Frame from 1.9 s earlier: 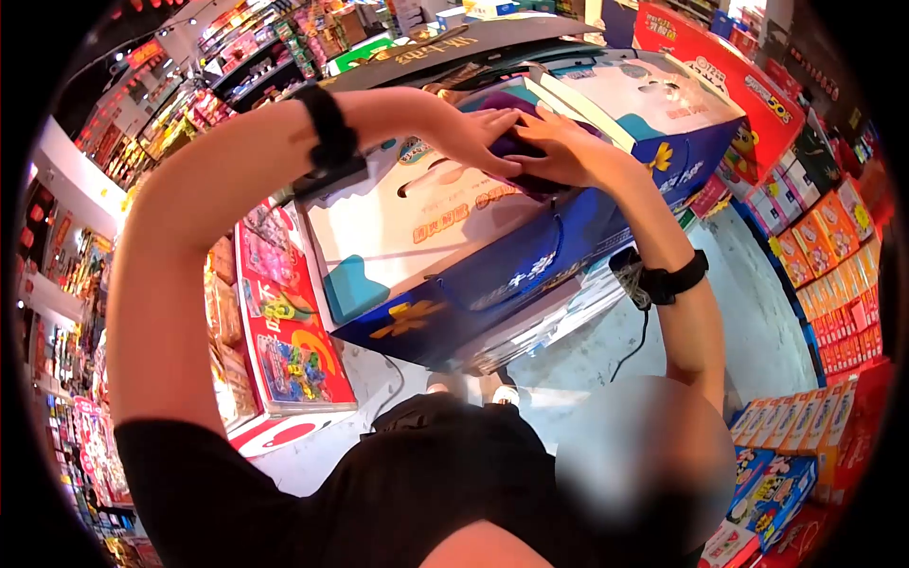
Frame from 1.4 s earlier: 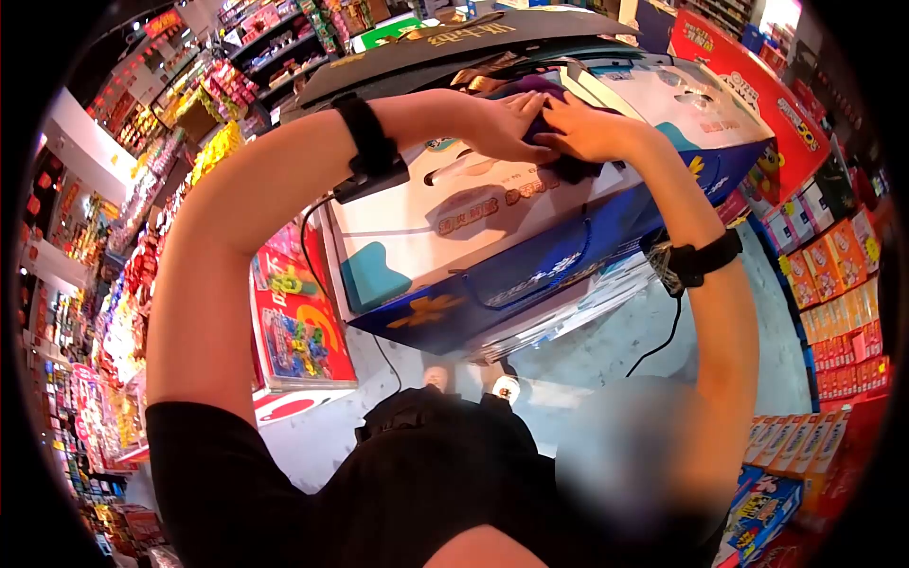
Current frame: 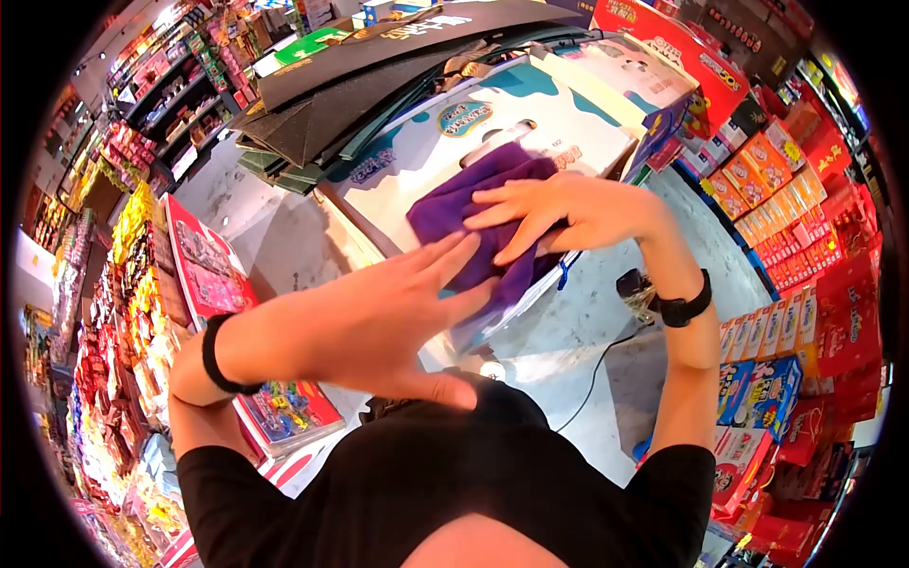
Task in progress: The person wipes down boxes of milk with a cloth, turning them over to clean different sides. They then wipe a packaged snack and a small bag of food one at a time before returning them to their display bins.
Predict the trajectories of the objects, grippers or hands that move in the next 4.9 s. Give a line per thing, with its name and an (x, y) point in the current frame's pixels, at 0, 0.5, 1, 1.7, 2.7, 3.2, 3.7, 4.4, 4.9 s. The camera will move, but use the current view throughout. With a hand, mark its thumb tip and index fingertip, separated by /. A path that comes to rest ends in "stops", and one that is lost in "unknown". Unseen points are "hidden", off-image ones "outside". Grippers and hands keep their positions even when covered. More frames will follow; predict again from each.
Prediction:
purple cloth: (486, 224) (575, 161) (605, 130) (571, 99) (428, 230) (411, 200) (277, 268) (424, 299) (375, 239)
left hand: (458, 403)/(485, 284) (580, 259)/(575, 203) (620, 174)/(608, 151) (582, 121)/(556, 94) (376, 294)/(401, 264) (381, 229)/(394, 197) (304, 307)/(289, 297) (430, 343)/(419, 299) (389, 281)/(368, 237)
right hand: (549, 254)/(507, 262) (617, 188)/(597, 186) (622, 134)/(591, 109) (572, 100)/(554, 89) (475, 256)/(445, 240) (443, 199)/(422, 180) (331, 326)/(282, 293) (426, 331)/(418, 306) (382, 282)/(366, 249)

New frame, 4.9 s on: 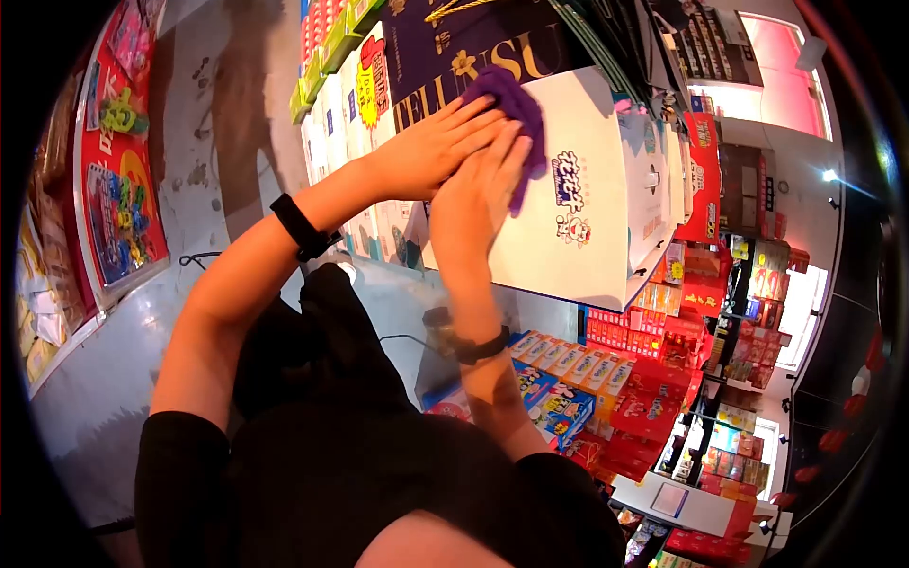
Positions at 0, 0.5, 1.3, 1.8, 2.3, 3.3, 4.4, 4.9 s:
purple cloth: (508, 131) (415, 184) (478, 249) (536, 290) (465, 261) (531, 221) (516, 233) (484, 277)
left hand: (468, 172)/(508, 125) (401, 234)/(418, 180) (453, 278)/(480, 263) (494, 325)/(536, 320) (452, 301)/(475, 281) (505, 242)/(527, 228) (497, 261)/(530, 245) (451, 316)/(490, 314)
right hand: (463, 170)/(494, 132) (402, 220)/(412, 193) (455, 279)/(470, 264) (492, 306)/(509, 273) (438, 266)/(452, 246) (524, 231)/(539, 218) (504, 238)/(522, 228) (450, 295)/(487, 286)

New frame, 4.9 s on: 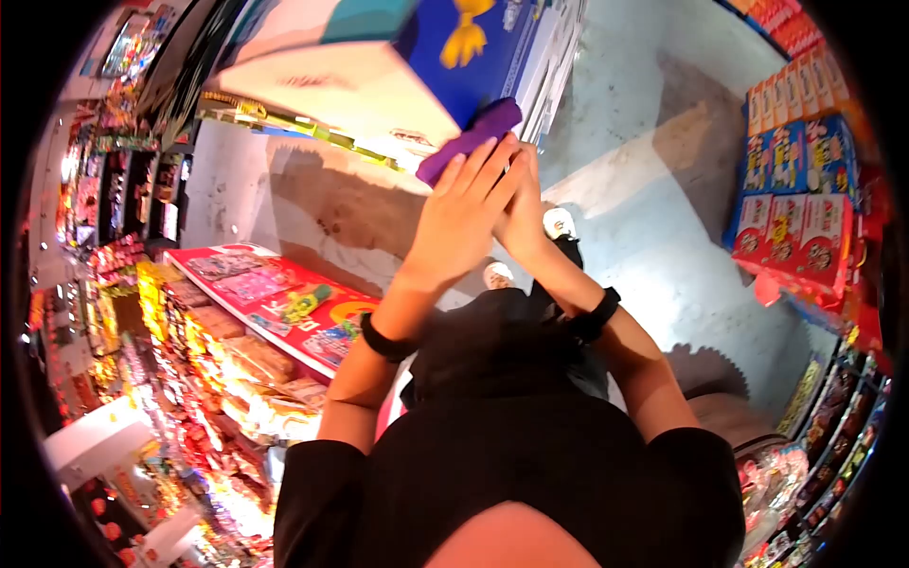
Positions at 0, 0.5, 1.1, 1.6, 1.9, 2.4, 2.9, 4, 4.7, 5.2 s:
purple cloth: (472, 142) (394, 101) (416, 144) (468, 169) (437, 160) (469, 175) (485, 189) (466, 181) (460, 173) (452, 226)
left hand: (487, 202)/(518, 159) (427, 135)/(364, 98) (434, 160)/(395, 141) (497, 179)/(459, 166) (459, 161)/(433, 155) (491, 177)/(479, 173) (499, 185)/(491, 180) (483, 182)/(474, 177) (505, 175)/(491, 166) (436, 212)/(435, 201)
right hand: (475, 185)/(494, 139) (403, 132)/(359, 105) (420, 158)/(386, 146) (470, 183)/(452, 176) (429, 176)/(418, 171) (470, 195)/(469, 186) (495, 203)/(492, 195) (477, 193)/(464, 182) (454, 189)/(443, 180) (456, 227)/(428, 187)

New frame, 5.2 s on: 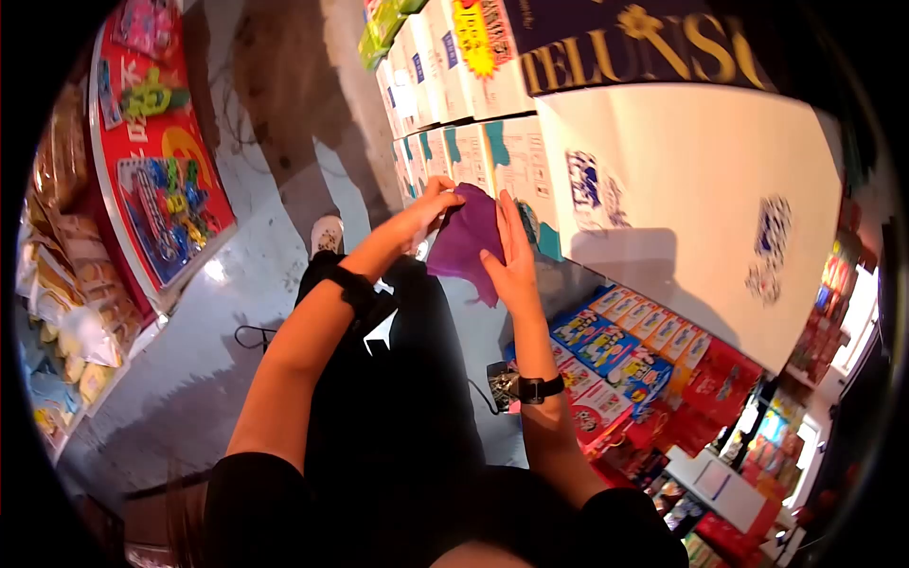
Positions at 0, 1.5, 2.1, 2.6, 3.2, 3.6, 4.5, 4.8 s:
purple cloth: (466, 241) (665, 369) (672, 372) (660, 370) (665, 333) (693, 277) (676, 239) (682, 228)
left hand: (459, 206)/(460, 189) (663, 364)/(679, 359) (647, 373)/(668, 360) (628, 357)/(648, 349) (656, 347)/(675, 351) (690, 302)/(700, 288) (653, 260)/(678, 254) (650, 265)/(691, 251)
right hand: (484, 257)/(503, 196) (656, 381)/(661, 377) (682, 381)/(685, 374) (671, 388)/(681, 384) (671, 308)/(682, 305) (682, 287)/(704, 269) (662, 246)/(682, 225) (666, 219)/(677, 207)

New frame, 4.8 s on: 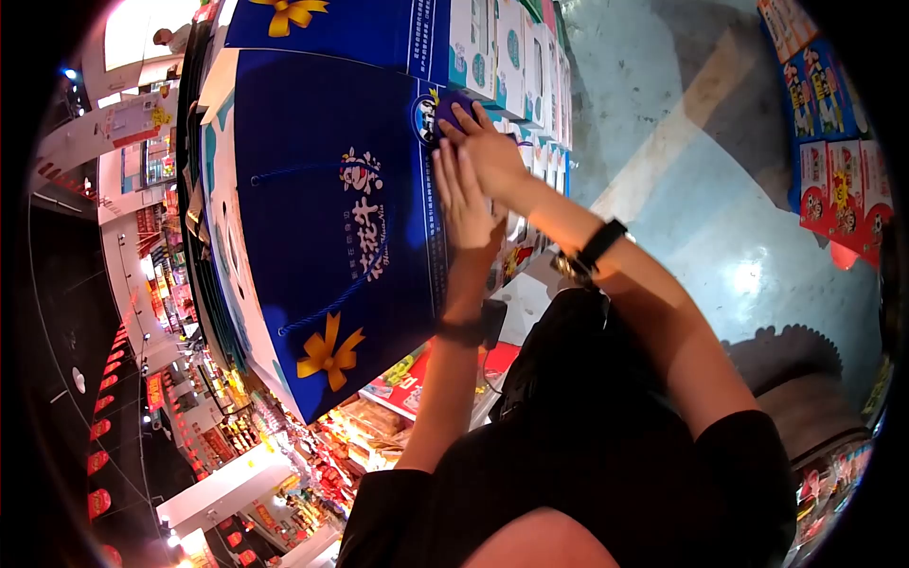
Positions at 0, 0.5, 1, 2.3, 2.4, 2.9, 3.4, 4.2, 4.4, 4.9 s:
purple cloth: (454, 128) (466, 154) (476, 249) (508, 283) (513, 280) (528, 250) (538, 252) (777, 220) (821, 199) hidden
left hand: (508, 188)/(457, 145) (504, 207)/(467, 171) (511, 306)/(486, 274) (509, 308)/(495, 291) (507, 309)/(500, 293) (538, 289)/(529, 265) (553, 290)/(547, 278) (764, 196)/(759, 185) (814, 175)/(812, 168) unknown
right hand: (454, 150)/(441, 123) (466, 175)/(461, 150) (479, 271)/(469, 245) (510, 287)/(510, 269) (505, 284)/(504, 265) (520, 254)/(523, 240) (536, 260)/(530, 252) (801, 241)/(778, 209) (834, 209)/(820, 192) unknown

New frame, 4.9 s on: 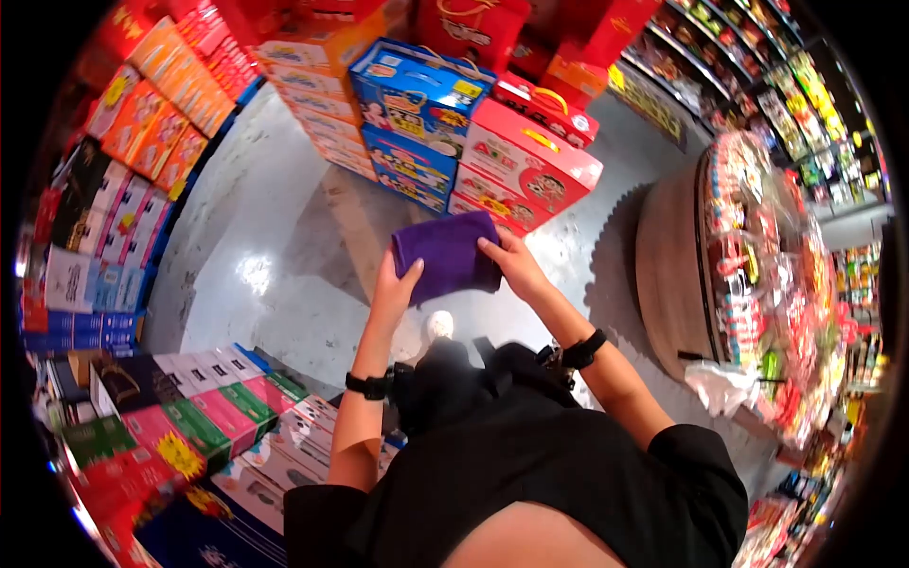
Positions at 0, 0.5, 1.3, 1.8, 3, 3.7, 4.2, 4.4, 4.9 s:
purple cloth: (447, 256) (551, 184) (563, 154) (554, 151) (560, 200) (560, 200) (534, 223) (553, 215) (586, 193)
left hand: (422, 260)/(408, 236) (532, 174)/(531, 162) (526, 131)/(536, 119) (531, 135)/(536, 122) (549, 183)/(569, 170) (569, 194)/(582, 191) (569, 191)/(577, 186) (575, 195)/(579, 188) (578, 193)/(587, 189)
right hand: (479, 240)/(471, 233) (575, 183)/(579, 176) (535, 149)/(563, 137) (534, 150)/(546, 134) (568, 196)/(568, 192) (560, 193)/(566, 189) (537, 215)/(541, 213) (552, 210)/(558, 205) (581, 187)/(585, 181)

